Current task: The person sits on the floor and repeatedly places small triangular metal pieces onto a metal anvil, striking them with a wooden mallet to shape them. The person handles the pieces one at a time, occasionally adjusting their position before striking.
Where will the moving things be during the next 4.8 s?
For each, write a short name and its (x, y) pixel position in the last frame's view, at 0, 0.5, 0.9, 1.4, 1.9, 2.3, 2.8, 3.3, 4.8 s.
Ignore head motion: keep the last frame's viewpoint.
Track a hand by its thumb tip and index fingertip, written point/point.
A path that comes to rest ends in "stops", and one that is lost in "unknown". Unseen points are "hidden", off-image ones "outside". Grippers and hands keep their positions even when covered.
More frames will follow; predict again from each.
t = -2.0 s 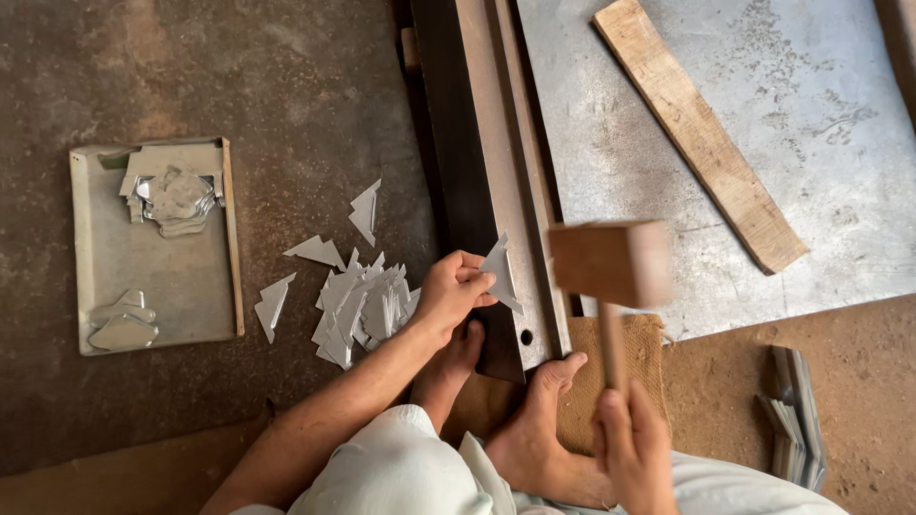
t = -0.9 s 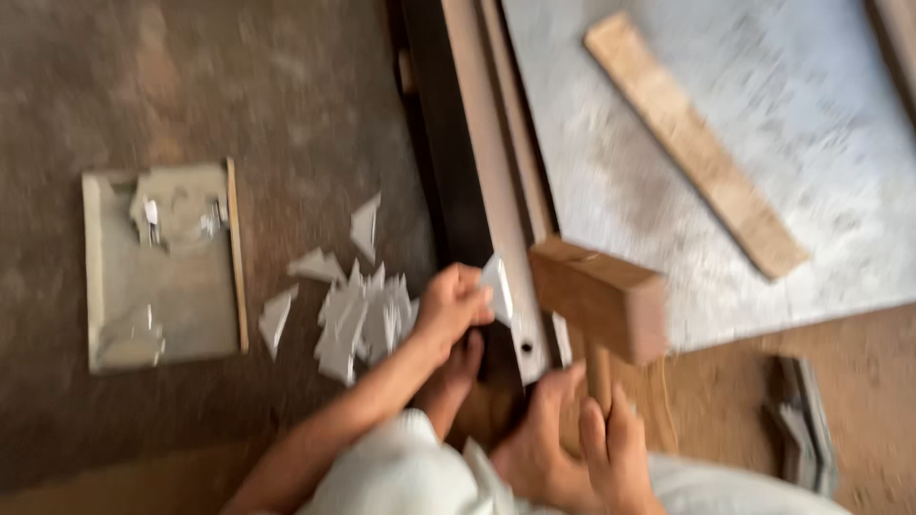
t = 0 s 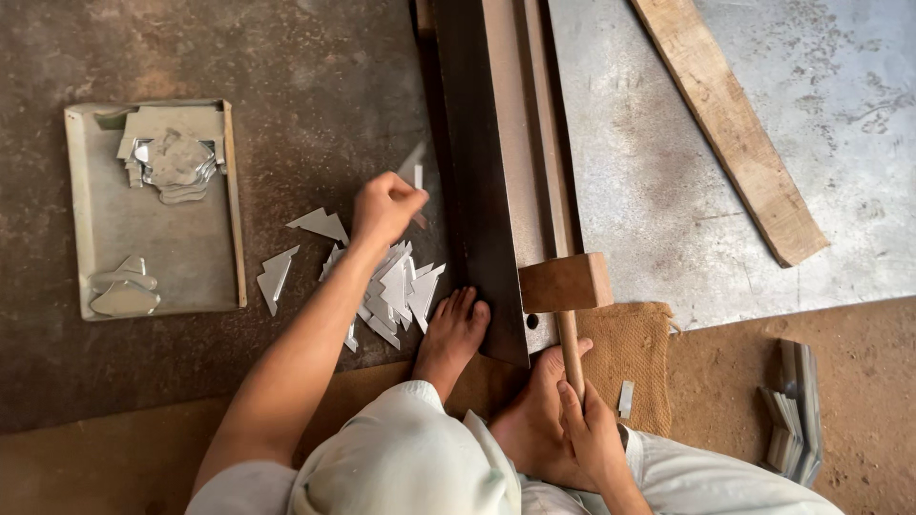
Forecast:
wooden mallet: (564, 290) (579, 278) (554, 259) (597, 279) (713, 306) stops
small metal strip: (625, 399) (625, 399) (625, 399) (625, 399) (625, 399) (609, 364) (582, 305) (536, 264) (529, 250)
triangular metal piece: (414, 175) (505, 249) (504, 246) (512, 252) (464, 286) (479, 273) (513, 257) (501, 250) (511, 281)
left hand: (426, 192)/(416, 194) (493, 253)/(490, 246) (495, 254)/(492, 247) (498, 256)/(494, 251) (459, 298)/(450, 248) (467, 277)/(463, 266) (505, 259)/(495, 254) (504, 256)/(503, 257) (519, 268)/(512, 271)
right hand: (564, 385)/(562, 403) (578, 393)/(573, 409) (571, 381)/(573, 376) (584, 380)/(590, 366) (714, 400)/(725, 395) (624, 404)/(640, 397) (593, 317)/(592, 304) (546, 269)/(549, 259) (547, 254)/(545, 247)

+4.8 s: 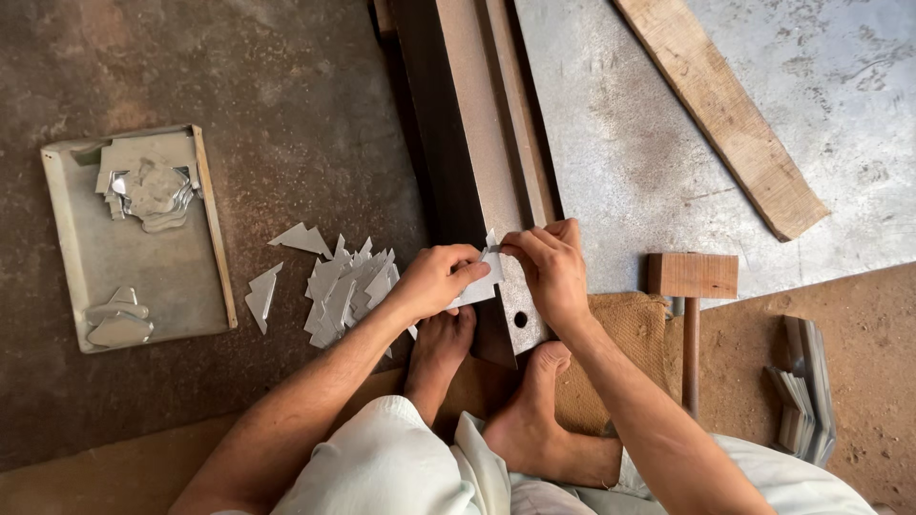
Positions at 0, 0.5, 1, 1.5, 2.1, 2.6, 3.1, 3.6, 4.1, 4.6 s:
small metal strip: (495, 249) (513, 285) (531, 321) (517, 311) (488, 258) (500, 297) (496, 272) (509, 305) (521, 337) (479, 333)
triangular metal piece: (481, 280) (483, 278) (344, 160) stops
triangular metal piece: (302, 239) (302, 239) (302, 239) (332, 207) (467, 261) (470, 264) (476, 301) (477, 300) (316, 148) (316, 148)
triangular metal piece: (262, 295) (262, 295) (262, 295) (262, 295) (262, 295) (262, 295) (262, 295) (262, 295) (253, 290) (303, 274)
left hand: (488, 267)/(483, 270) (486, 271)/(480, 274) (291, 222)/(229, 249) (331, 204)/(330, 201) (466, 261)/(465, 265) (473, 265)/(471, 265) (485, 288)/(481, 286) (483, 287)/(479, 284) (256, 281)/(225, 261) (294, 290)/(285, 287)
right hand: (513, 251)/(511, 244) (515, 285)/(513, 280) (540, 325)/(538, 318) (529, 314)/(527, 305) (508, 266)/(504, 255) (517, 297)/(510, 288) (516, 274)/(510, 262) (513, 313)/(505, 306) (532, 344)/(532, 335) (491, 333)/(489, 326)

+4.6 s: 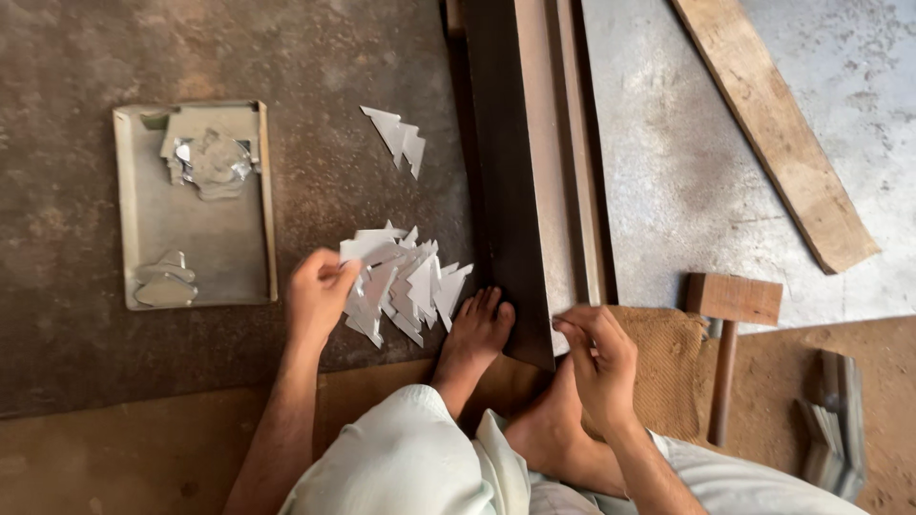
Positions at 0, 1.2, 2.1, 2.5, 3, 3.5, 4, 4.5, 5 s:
small metal strip: (558, 319) (560, 261) (563, 277) (564, 285) (562, 323) (592, 316) (509, 301) (571, 270) (556, 275)
triangular metal piece: (364, 250) (534, 256) (538, 283) (544, 286) (502, 232) (377, 125) stops
triangular metal piece: hidden hidden hidden hidden hidden (379, 254) (428, 256) (519, 256) (521, 258)
left hand: (359, 263)/(349, 261) (534, 262)/(529, 262) (543, 279)/(540, 280) (546, 280)/(545, 278) (502, 232)/(501, 230) (376, 258)/(357, 252) (424, 255)/(419, 244) (526, 259)/(522, 256) (531, 259)/(521, 261)
right hand: (561, 323)/(560, 316) (579, 278)/(572, 265) (604, 284)/(598, 275) (577, 282)/(572, 273) (579, 332)/(572, 320) (603, 323)/(602, 316) (525, 306)/(527, 297) (576, 285)/(576, 276) (569, 280)/(566, 266)

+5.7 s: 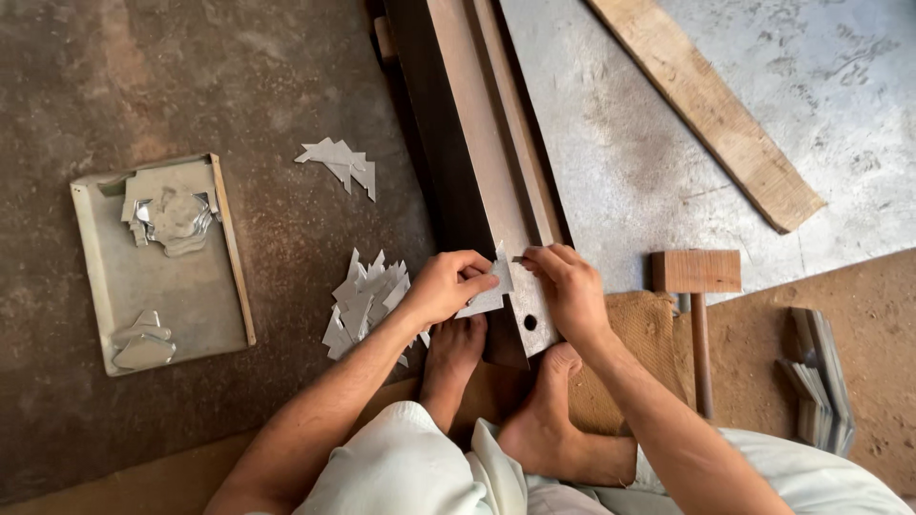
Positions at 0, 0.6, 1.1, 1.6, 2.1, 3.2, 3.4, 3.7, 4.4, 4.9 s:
small metal strip: (518, 259) (513, 295) (558, 324) (544, 321) (530, 320) (504, 279) (514, 260) (503, 257) (531, 279) (508, 288)
triangular metal piece: (490, 289) (489, 288) (361, 181) stops
triangular metal piece: hidden hidden hidden hidden (318, 284) (478, 268) (479, 261) (479, 260) (489, 300) (490, 285)
pile of triangular metal pieces: (369, 302) (369, 302) (380, 314) (354, 290) (343, 301) stops
left hand: (495, 281)/(490, 274) (493, 275)/(488, 269) (425, 310)/(401, 265) (372, 326)/(387, 290) (330, 300)/(295, 268) (475, 266)/(474, 263) (476, 260)/(470, 264) (480, 258)/(472, 263) (495, 282)/(491, 281) (492, 273)/(487, 268)
right hand: (531, 265)/(527, 251) (533, 306)/(521, 297) (572, 333)/(566, 319) (554, 327)/(552, 317) (537, 325)/(537, 316) (512, 285)/(512, 280) (522, 267)/(522, 259) (517, 264)/(510, 254) (550, 288)/(539, 275) (525, 298)/(517, 292)

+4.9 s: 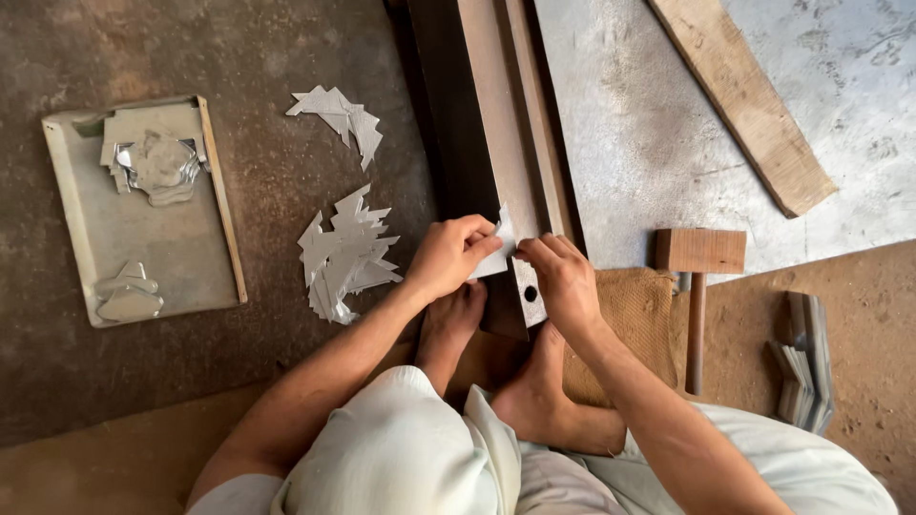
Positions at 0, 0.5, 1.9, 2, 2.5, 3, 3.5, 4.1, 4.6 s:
small metal strip: (514, 255) hidden (500, 242) (501, 246) (510, 221) (517, 266) (512, 231) (557, 280) (543, 256)
triangular metal piece: (495, 250) (495, 248) (351, 130) (351, 130) (351, 130) (351, 130) (351, 130) hidden hidden
triangular metal piece: hidden hidden (476, 228) (477, 228) (484, 228) (485, 229) (493, 260) (362, 135) (362, 135)
triangular metal piece: hidden hidden hidden hidden hidden hidden hidden (319, 240) (333, 212)
left hand: (499, 238)/(494, 232) (495, 237)/(490, 230) (454, 234)/(454, 199) (472, 230)/(473, 220) (487, 228)/(479, 231) (489, 234)/(484, 235) (499, 251)/(497, 249) (313, 215)/(289, 207) (339, 219)/(335, 217)
right hand: (531, 265)/(524, 259) (532, 259)/(524, 252) (504, 252)/(504, 248) (508, 253)/(509, 249) (523, 229)/(520, 220) (537, 276)/(527, 265) (527, 241)/(521, 232) (573, 287)/(568, 277) (554, 266)/(552, 255)

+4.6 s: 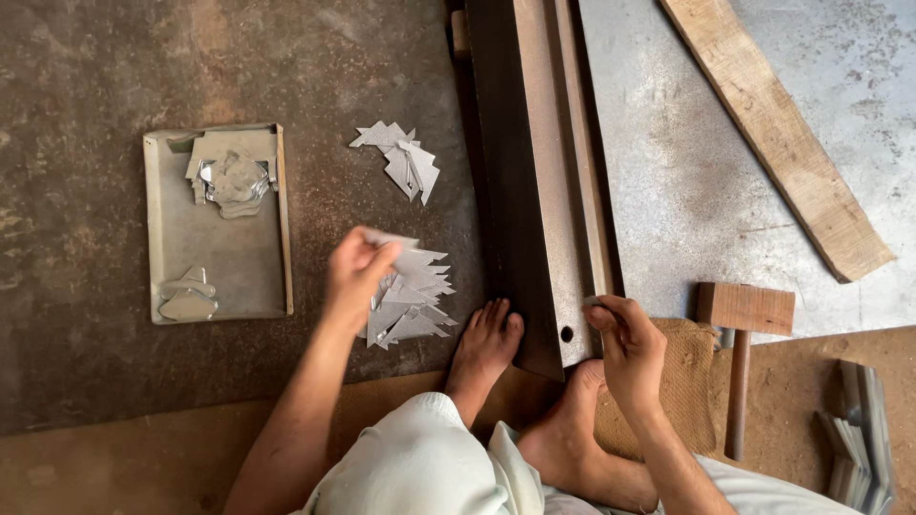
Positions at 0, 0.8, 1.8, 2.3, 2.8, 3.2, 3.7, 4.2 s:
small metal strip: (590, 300) (560, 264) (564, 280) (598, 325) (589, 317) (570, 318) (561, 294) (561, 283)
triangular metal piece: (388, 239) (532, 266) (536, 307) (476, 221) (422, 182) stops
triangular metal piece: hidden (365, 266) (365, 266) (365, 266) (369, 261) (388, 248) (533, 276) (531, 272)
left hand: (395, 246)/(390, 244) (535, 265)/(518, 258) (550, 295)/(547, 293) (464, 220)/(457, 230) (375, 274)/(338, 266) (386, 258)/(373, 256) (537, 281)/(536, 281) (537, 276)/(529, 281)
right hand: (600, 312)/(599, 300) (574, 273)/(573, 264) (583, 290)/(578, 279) (609, 338)/(601, 326) (594, 325)/(597, 317) (575, 322)/(575, 315) (567, 304)/(568, 297) (573, 290)/(568, 281)

